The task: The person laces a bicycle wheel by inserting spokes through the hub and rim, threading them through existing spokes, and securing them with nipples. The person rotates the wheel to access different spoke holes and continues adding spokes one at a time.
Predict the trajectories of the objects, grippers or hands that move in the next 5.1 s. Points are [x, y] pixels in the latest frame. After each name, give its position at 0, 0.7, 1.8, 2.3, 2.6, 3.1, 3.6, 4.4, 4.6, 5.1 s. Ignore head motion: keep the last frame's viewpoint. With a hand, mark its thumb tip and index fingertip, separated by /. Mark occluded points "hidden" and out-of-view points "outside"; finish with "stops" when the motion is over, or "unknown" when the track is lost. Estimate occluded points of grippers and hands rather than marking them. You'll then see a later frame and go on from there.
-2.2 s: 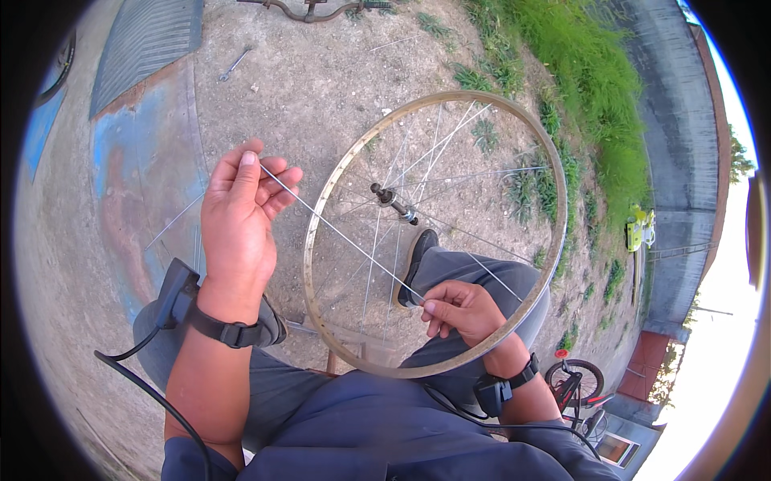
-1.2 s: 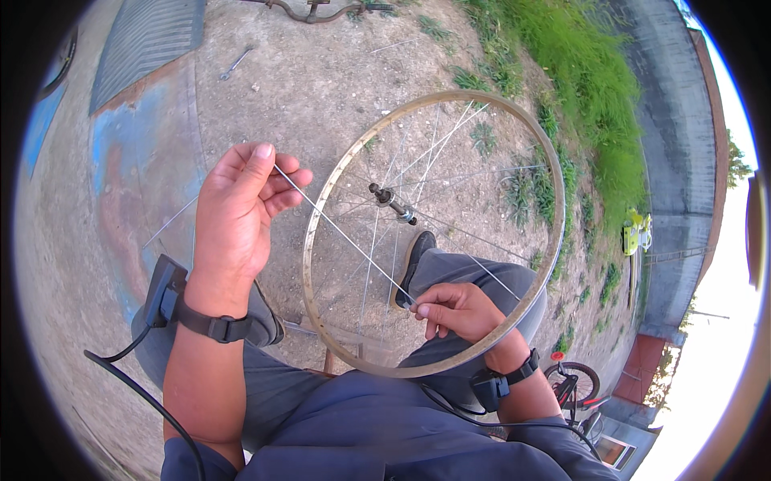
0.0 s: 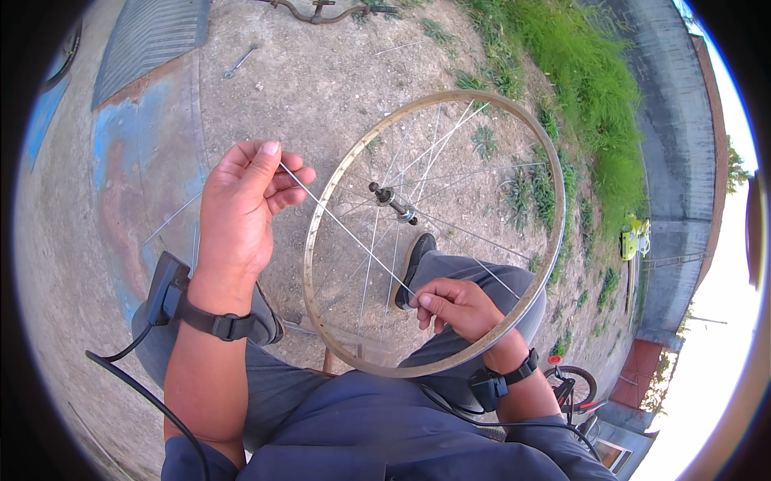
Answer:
partly laced bicycle wheel: [431, 231] [431, 229] [409, 252] [408, 256] [408, 258] [408, 259] [411, 258] [420, 257] [420, 255] [428, 236]
thin silver spoke: [347, 231] [349, 233] [345, 236] [350, 250] [351, 252] [356, 242] [374, 228] [370, 207] [374, 211] [365, 216]
left hand: [270, 141]/[280, 149] [271, 142]/[281, 149] [273, 140]/[280, 148] [280, 162]/[290, 175] [286, 166]/[292, 178] [263, 162]/[268, 163] [392, 262]/[399, 266] [346, 246]/[343, 238] [341, 253]/[337, 245] [322, 241]/[322, 235]
right hand: [419, 301]/[414, 302] [416, 298]/[409, 303] [408, 311]/[409, 310] [409, 318]/[402, 316] [407, 316]/[402, 316] [409, 307]/[416, 305] [405, 307]/[408, 304] [467, 255]/[453, 248] [466, 250]/[455, 243] [457, 231]/[449, 220]

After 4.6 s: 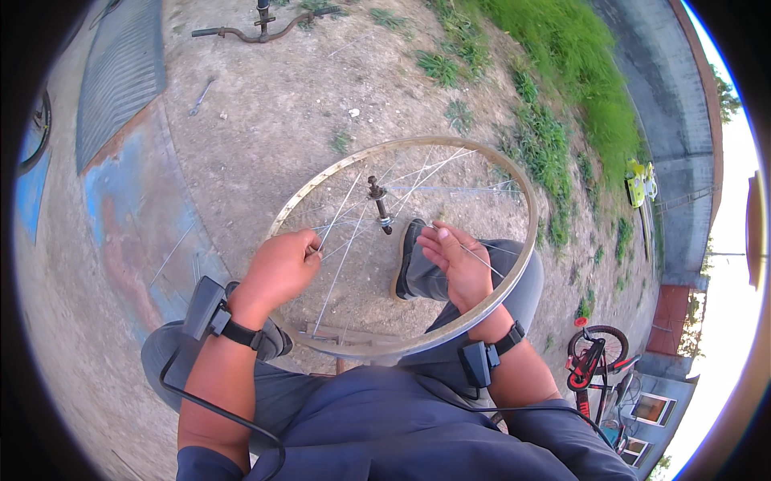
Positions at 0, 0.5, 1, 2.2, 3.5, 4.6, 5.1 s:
partly laced bicycle wheel: [398, 243] [398, 222] [398, 205] [383, 194] [344, 184] [360, 184] [353, 184]
thin silver spoke: [341, 209] [334, 216] [324, 200] [302, 207] [301, 198] [291, 201] [305, 200]
left hand: [317, 257]/[313, 250] [297, 249]/[296, 243] [279, 241]/[280, 233] [253, 243]/[255, 238] [263, 218]/[263, 217] [247, 209]/[252, 208] [269, 204]/[270, 204]
right hand: [443, 229]/[432, 224] [426, 211]/[418, 202] [408, 217]/[402, 206] [387, 229]/[379, 215] [352, 215]/[350, 199] [331, 190]/[333, 183] [333, 204]/[329, 184]

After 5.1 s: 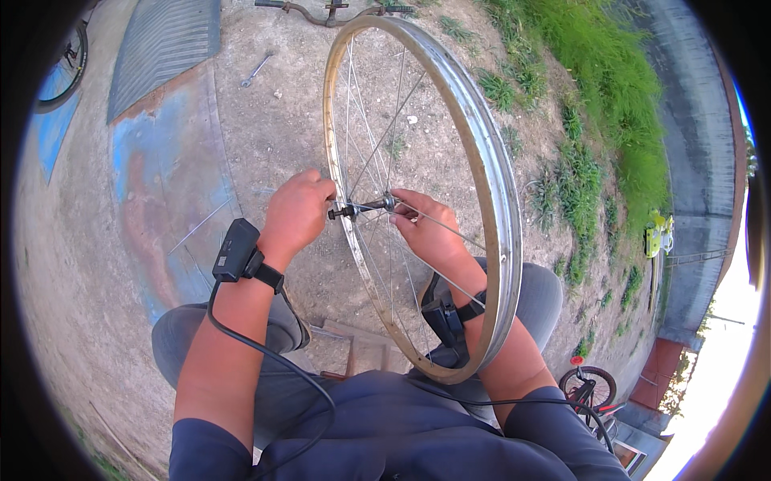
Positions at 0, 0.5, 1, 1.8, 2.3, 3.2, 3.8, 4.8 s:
partly laced bicycle wheel: [416, 200] [425, 198] [424, 196] [430, 198] [433, 198] [438, 200] [436, 207] [433, 228]
thin silver spoke: [364, 206] [335, 194] [374, 202] [420, 219] [438, 232] [461, 257] [453, 267] hidden
left hand: [325, 201]/[326, 202] [347, 204]/[340, 208] [344, 204]/[340, 207] [351, 201]/[348, 211] [356, 204]/[351, 213] [357, 205]/[352, 213] [356, 204]/[351, 212] [499, 317]/[486, 289]
right hand: [392, 215]/[391, 194] [406, 212]/[401, 192] [450, 213]/[443, 207] [483, 242]/[483, 238] [519, 261]/[506, 254] [505, 280]/[494, 265] [491, 297]/[480, 279] [462, 304]/[453, 291]

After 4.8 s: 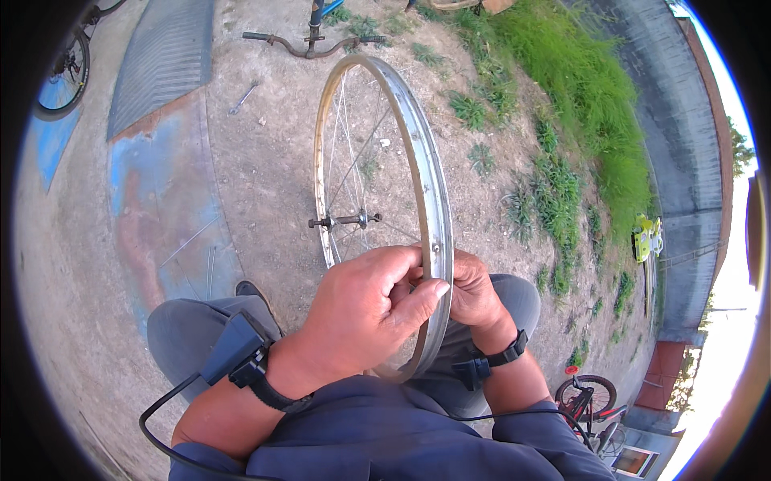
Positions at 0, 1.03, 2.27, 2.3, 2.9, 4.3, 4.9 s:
partly laced bicycle wheel: [376, 216] [390, 227] [414, 235] [414, 235] [393, 231] [389, 219] [384, 238]
thin silver spoke: hidden [405, 274] [425, 230] [425, 227] [403, 197] [412, 219] [400, 258]
left hand: [439, 290]/[426, 267] [401, 274]/[408, 257] [425, 235]/[418, 230] [423, 233]/[416, 228] [402, 208]/[396, 203] [405, 230]/[400, 223] [393, 262]/[391, 256]
right hand: [412, 288]/[402, 276] [413, 287]/[408, 264] [470, 232]/[466, 197] [469, 235]/[465, 196] [461, 263]/[465, 219] [482, 254]/[471, 238] [458, 274]/[432, 252]

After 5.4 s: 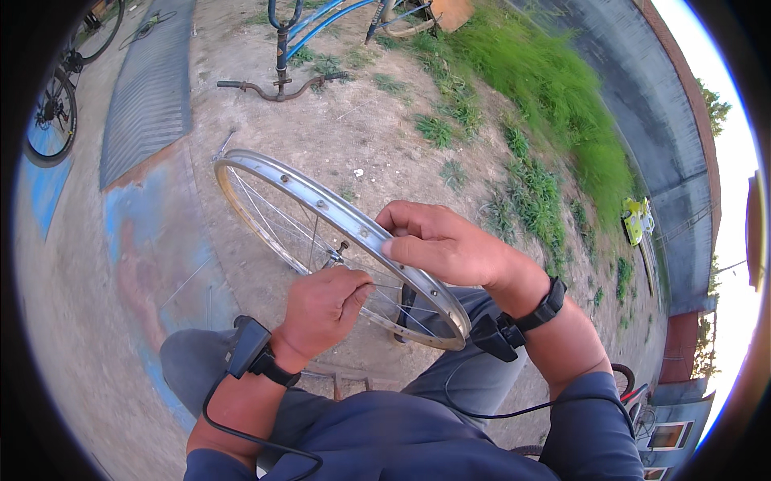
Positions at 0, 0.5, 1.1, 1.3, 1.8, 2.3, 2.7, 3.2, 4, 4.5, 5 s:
partly laced bicycle wheel: [341, 250] [338, 244] [315, 225] [314, 228] [309, 233] [298, 244] [312, 235] [314, 235] [305, 228] [307, 235] [318, 231]
thin silver spoke: [372, 284] [376, 279] [375, 284] [377, 283] [389, 294] [394, 299] [402, 307] [406, 311] [402, 316] [393, 320] [388, 318]
left hand: [368, 288]/[368, 281] [373, 281]/[368, 274] [371, 285]/[369, 278] [374, 287]/[370, 281] [381, 298]/[378, 292] [387, 302]/[383, 298] [393, 311]/[390, 308] [398, 317]/[393, 313] [392, 320]/[387, 317] [382, 324]/[383, 319] [378, 323]/[378, 316]
right hand: [381, 247]/[372, 247] [370, 204]/[381, 218] [373, 227]/[385, 238] [363, 224]/[370, 238] [349, 219]/[361, 224] [305, 213]/[306, 203] [316, 173]/[327, 194] [309, 168]/[322, 191] [316, 169]/[328, 181] [310, 194]/[314, 201] [315, 150]/[327, 187]

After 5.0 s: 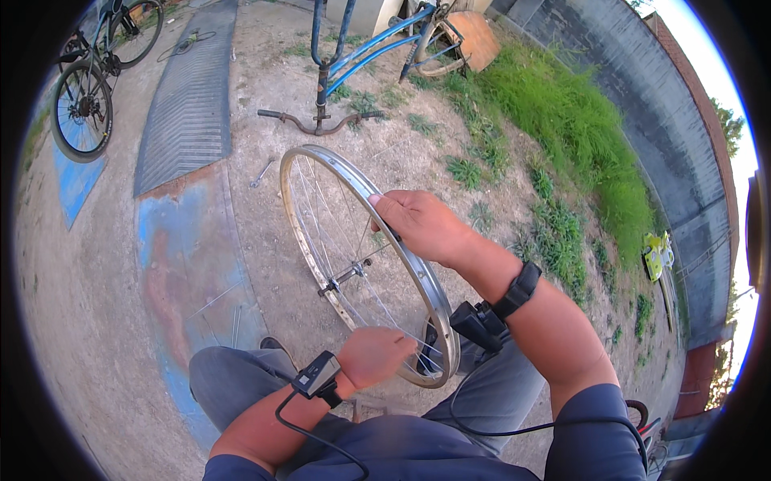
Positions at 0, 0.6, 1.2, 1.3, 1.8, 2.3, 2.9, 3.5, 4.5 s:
partly laced bicycle wheel: [364, 267] [375, 270] [381, 269] [383, 269] [384, 268] [389, 268] [393, 272] [395, 275] [385, 270]
thin silver spoke: [417, 350] [413, 334] [415, 338] [414, 339] [419, 339] [419, 342] [411, 341] [409, 309] [406, 252]
left hand: [407, 354]/[408, 347] [406, 337]/[406, 330] [410, 343]/[410, 334] [408, 344]/[409, 335] [415, 344]/[412, 335] [412, 346]/[409, 340] [406, 346]/[397, 343] [407, 314]/[402, 308] [403, 260]/[399, 259]
right hand: [367, 195]/[373, 228] [396, 187]/[394, 219] [406, 181]/[401, 214] [406, 181]/[401, 214] [408, 180]/[403, 211] [411, 177]/[405, 207] [430, 186]/[421, 204] [437, 189]/[425, 212] [426, 189]/[417, 217]

